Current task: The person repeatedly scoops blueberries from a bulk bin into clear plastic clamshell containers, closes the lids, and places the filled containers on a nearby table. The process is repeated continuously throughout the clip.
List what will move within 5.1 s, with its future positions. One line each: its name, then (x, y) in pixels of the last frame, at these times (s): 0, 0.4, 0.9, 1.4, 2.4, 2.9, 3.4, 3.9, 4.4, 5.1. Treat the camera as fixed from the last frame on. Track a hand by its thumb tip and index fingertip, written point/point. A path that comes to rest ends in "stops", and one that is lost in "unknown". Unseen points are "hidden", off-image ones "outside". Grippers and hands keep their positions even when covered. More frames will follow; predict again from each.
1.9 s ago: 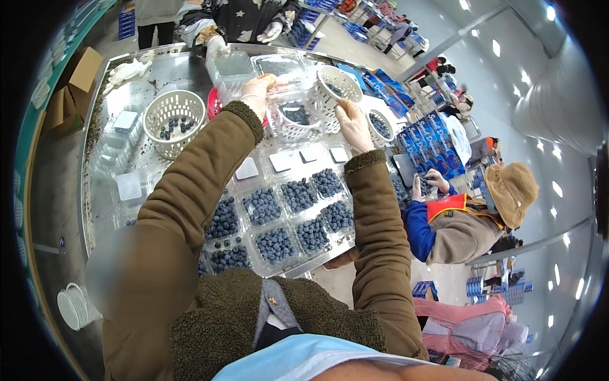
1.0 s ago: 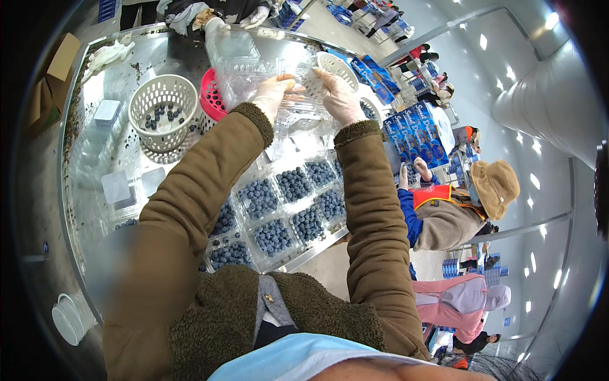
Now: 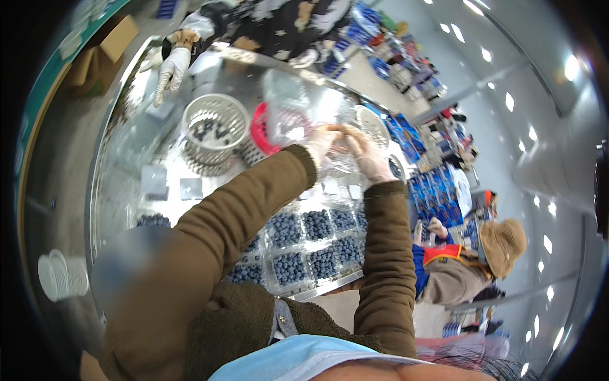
stack of empty clear clamshells: (286, 107) (286, 107) (286, 107) (286, 107) (286, 107) (286, 107) (285, 119) (292, 113) (283, 133) hidden
empty clear clamshell: (335, 155) (345, 151) (339, 164) (329, 146) (333, 126) (287, 98) hidden hidden hidden hidden
left hand: (344, 132)/(346, 127) (341, 129)/(337, 124) (337, 126)/(335, 124) (331, 131)/(327, 124) (305, 114)/(305, 114) (251, 112)/(251, 109) (285, 107)/(281, 103) (288, 107)/(269, 98) (277, 176)/(232, 136) unknown
right hand: (349, 138)/(346, 129) (375, 125)/(383, 110) (347, 134)/(351, 117) (339, 144)/(336, 132) (356, 154)/(357, 142) (299, 97)/(310, 85) (309, 117)/(314, 116) (318, 123)/(318, 111) (324, 185)/(335, 142) (160, 274)/(151, 260)

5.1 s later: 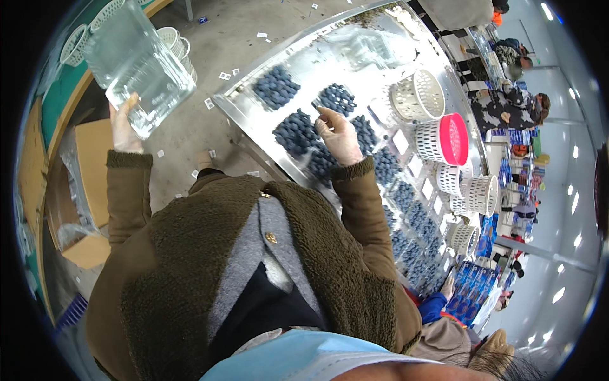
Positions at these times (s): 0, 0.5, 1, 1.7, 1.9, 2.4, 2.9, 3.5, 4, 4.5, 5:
stack of empty clear clamshells: (139, 65) (155, 37) (136, 1) hidden (53, 75) (53, 80) (58, 64) hidden hidden hidden hidden
left hand: (138, 97)/(129, 80) (150, 61)/(142, 51) (135, 18)/(130, 15) unknown
right hand: (321, 124)/(323, 111) (295, 104)/(302, 93) (294, 81)/(300, 65) (220, 15)/(226, 4) (212, 5)/outside (201, 6)/outside (215, 35)/(229, 29) (306, 132)/(319, 133) (302, 100)/(307, 107) (297, 106)/(308, 115) (285, 113)/(292, 124)

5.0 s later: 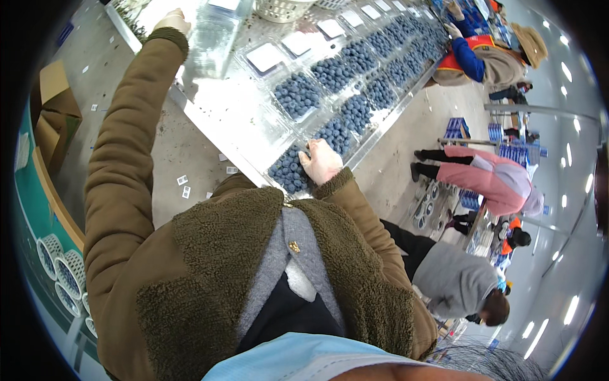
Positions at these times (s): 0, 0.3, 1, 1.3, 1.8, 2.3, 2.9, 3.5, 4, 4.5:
clear clamshell with berry residue: (290, 169) (290, 169) (290, 169) (290, 169) (300, 173) (309, 166) (305, 129) (296, 174) (316, 183) (307, 105)
clear clamshell with white pad: hidden hidden (198, 63) (192, 71) (190, 106) (194, 156) (287, 167) (277, 156) (278, 151) (283, 160)
left hand: (188, 21)/(178, 18) (170, 14)/(171, 15) (182, 51)/(169, 54) (168, 49)/(162, 52) (162, 97)/(158, 94) (165, 160)/(148, 148) (262, 158)/(233, 140) (258, 152)/(240, 122) (264, 162)/(247, 127) (198, 92)/(180, 71)
right hand: (301, 154)/(311, 146) (301, 157)/(309, 145) (292, 142)/(299, 137) (288, 133)/(296, 136) (297, 152)/(289, 138) (306, 138)/(296, 130) (321, 101)/(320, 84) (304, 149)/(304, 134) (322, 139)/(329, 113) (324, 85)/(328, 68)

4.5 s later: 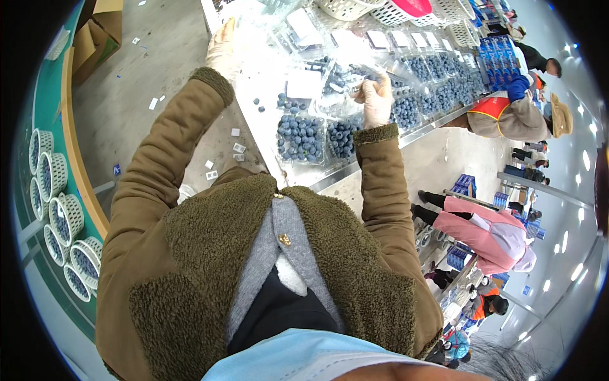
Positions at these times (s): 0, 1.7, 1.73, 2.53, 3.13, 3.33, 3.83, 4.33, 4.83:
clear clamshell with berry residue: (344, 88) (241, 123) (239, 123) (228, 150) (230, 154) (245, 156) (241, 144) (242, 149) (209, 142)
left hand: (247, 45)/(239, 20) (239, 79)/(245, 68) (231, 78)/(237, 68) (204, 102)/(208, 91) (206, 118)/(208, 106) (224, 120)/(223, 107) (214, 120)/(212, 108) (215, 118)/(212, 107) (163, 151)/(160, 138)
right hand: (364, 81)/(372, 69) (357, 107)/(357, 99) (361, 104)/(360, 99) (373, 135)/(373, 132) (382, 120)/(382, 116) (382, 98)/(377, 89) (375, 90)/(371, 83) (374, 96)/(371, 90) (332, 133)/(322, 123)

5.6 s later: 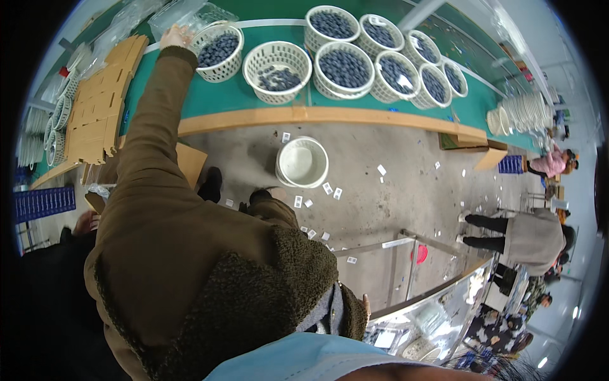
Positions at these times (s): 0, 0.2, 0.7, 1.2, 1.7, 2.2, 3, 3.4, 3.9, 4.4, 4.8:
left hand: (177, 26)/(169, 28) (159, 12)/(155, 18) (268, 62)/(267, 46) (352, 329)/(363, 333) (353, 353)/(362, 356) (381, 367)/(387, 368) outside outside/(356, 379) (415, 343)/(427, 332) outside outside
right hand: (356, 304)/(362, 298) (357, 288)/(362, 281) (347, 288)/(356, 277) (305, 371)/(313, 372) outside outside outside outside outside outside outside

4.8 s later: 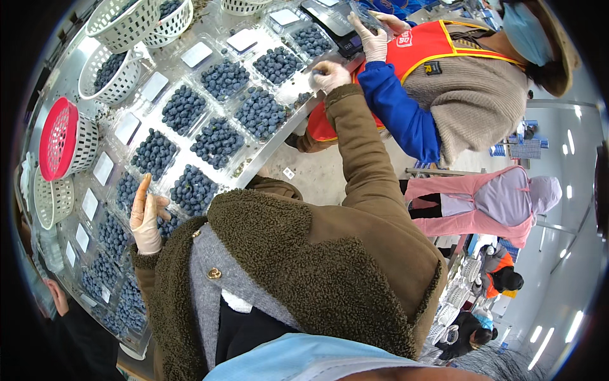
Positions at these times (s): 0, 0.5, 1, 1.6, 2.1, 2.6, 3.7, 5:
open clamshell of blueberries: (310, 41) (310, 41) (310, 41) (309, 43) (275, 63) (265, 60) (313, 41) (310, 48)
small white wipe: (310, 80) (306, 85) (293, 99) hidden hidden hidden hidden hidden
left hand: (150, 194)/(147, 174) (167, 157)/(167, 141) (163, 153)/(162, 138) (168, 155)/(168, 140) (171, 149)/(171, 135) (159, 161)/(160, 147) (163, 157)/(162, 142) (247, 76)/(247, 82)
right hand: (312, 74)/(312, 67) (312, 85)/(315, 79) (298, 106)/(298, 101) (311, 42)/(314, 36) (273, 42)/(273, 36) (251, 64)/(250, 59) (303, 64)/(304, 58) (323, 49)/(328, 50)

